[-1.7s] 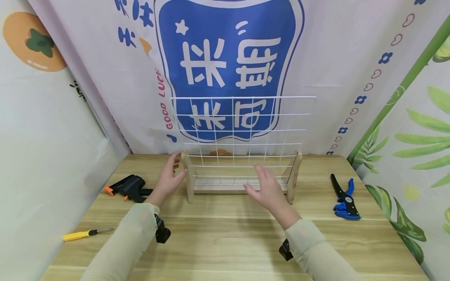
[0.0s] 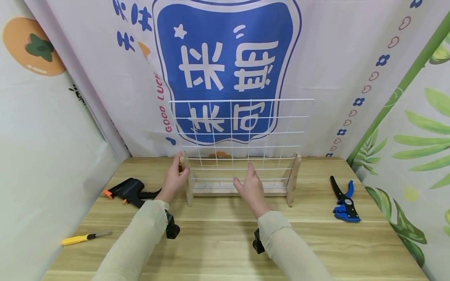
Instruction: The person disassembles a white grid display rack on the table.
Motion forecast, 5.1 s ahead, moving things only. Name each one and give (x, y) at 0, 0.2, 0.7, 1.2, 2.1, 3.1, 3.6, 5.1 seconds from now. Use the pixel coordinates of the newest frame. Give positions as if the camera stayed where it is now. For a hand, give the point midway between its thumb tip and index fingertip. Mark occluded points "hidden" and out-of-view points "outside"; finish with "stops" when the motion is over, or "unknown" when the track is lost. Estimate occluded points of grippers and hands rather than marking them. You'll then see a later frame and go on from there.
white wire grid panel: (240, 148) (240, 148) (240, 148) (240, 147) (241, 147) (241, 150) (241, 154) (231, 159)
wooden rack base: (239, 191) (239, 191) (239, 191) (239, 190) (239, 191) (241, 193) (241, 196) (233, 204)
left hand: (180, 159) (181, 159) (181, 160) (181, 160) (182, 162) (183, 171) (180, 175) (170, 189)
right hand: (236, 171) (234, 171) (232, 169) (232, 166) (233, 166) (235, 168) (233, 171) (226, 179)

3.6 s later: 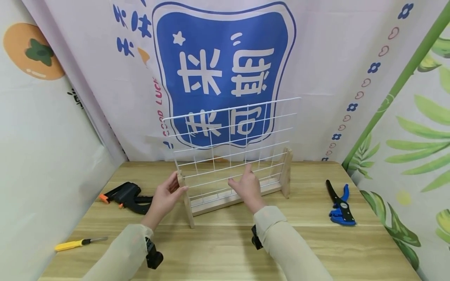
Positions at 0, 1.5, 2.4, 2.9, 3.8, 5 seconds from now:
white wire grid panel: (238, 157) (228, 162) (227, 161) (227, 159) (229, 155) (227, 149)
wooden rack base: (238, 199) (230, 207) stops
left hand: (178, 178) (167, 192) stops
right hand: (231, 175) (223, 182) (224, 179) (224, 178) (225, 176) (224, 171)

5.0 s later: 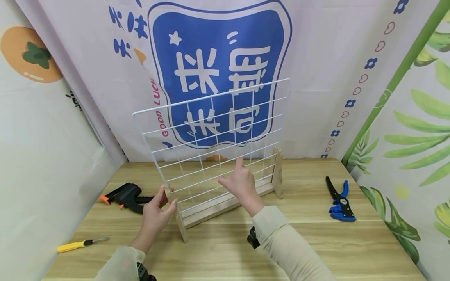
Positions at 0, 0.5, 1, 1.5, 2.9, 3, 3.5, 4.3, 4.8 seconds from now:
white wire grid panel: (226, 148) (225, 147) (225, 143) (224, 140) (222, 132) (222, 131) (220, 130) (220, 126) (218, 126)
right hand: (222, 170) (223, 170) (222, 167) (222, 165) (222, 158) (222, 158) (221, 156) (220, 154) (220, 151)

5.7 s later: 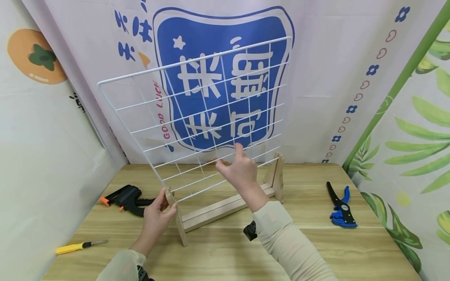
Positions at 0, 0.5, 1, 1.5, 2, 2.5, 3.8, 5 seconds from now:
white wire grid panel: (219, 127) (217, 125) (217, 125) (224, 128) (237, 137) (253, 148) (285, 180) (278, 187)
wooden rack base: (229, 206) (229, 206) (229, 206) (229, 206) (230, 207) (229, 206) (214, 211) (183, 210)
left hand: (168, 195) (168, 196) (166, 196) (166, 196) (167, 196) (167, 194) (144, 205) (107, 218)
right hand: (220, 153) (220, 151) (221, 152) (226, 154) (237, 163) (250, 172) (281, 203) (276, 204)

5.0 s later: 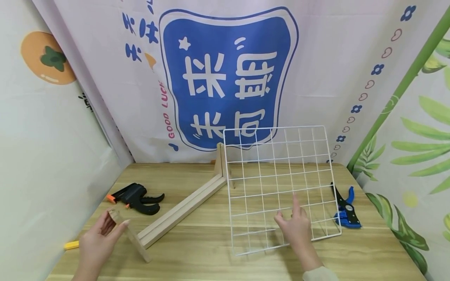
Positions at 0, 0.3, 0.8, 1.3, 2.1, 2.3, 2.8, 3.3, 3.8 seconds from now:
white wire grid panel: (281, 186) (278, 186) (275, 188) (276, 188) (277, 190) (277, 190) (274, 194) (274, 195) (274, 199)
wooden rack base: (187, 208) (180, 207) (175, 205) (171, 204) stops
left hand: (114, 214) (108, 217) (108, 220) (111, 225) (114, 229) stops
right hand: (279, 203) (277, 203) (273, 204) (273, 205) (273, 206) (273, 205) (269, 208) stops

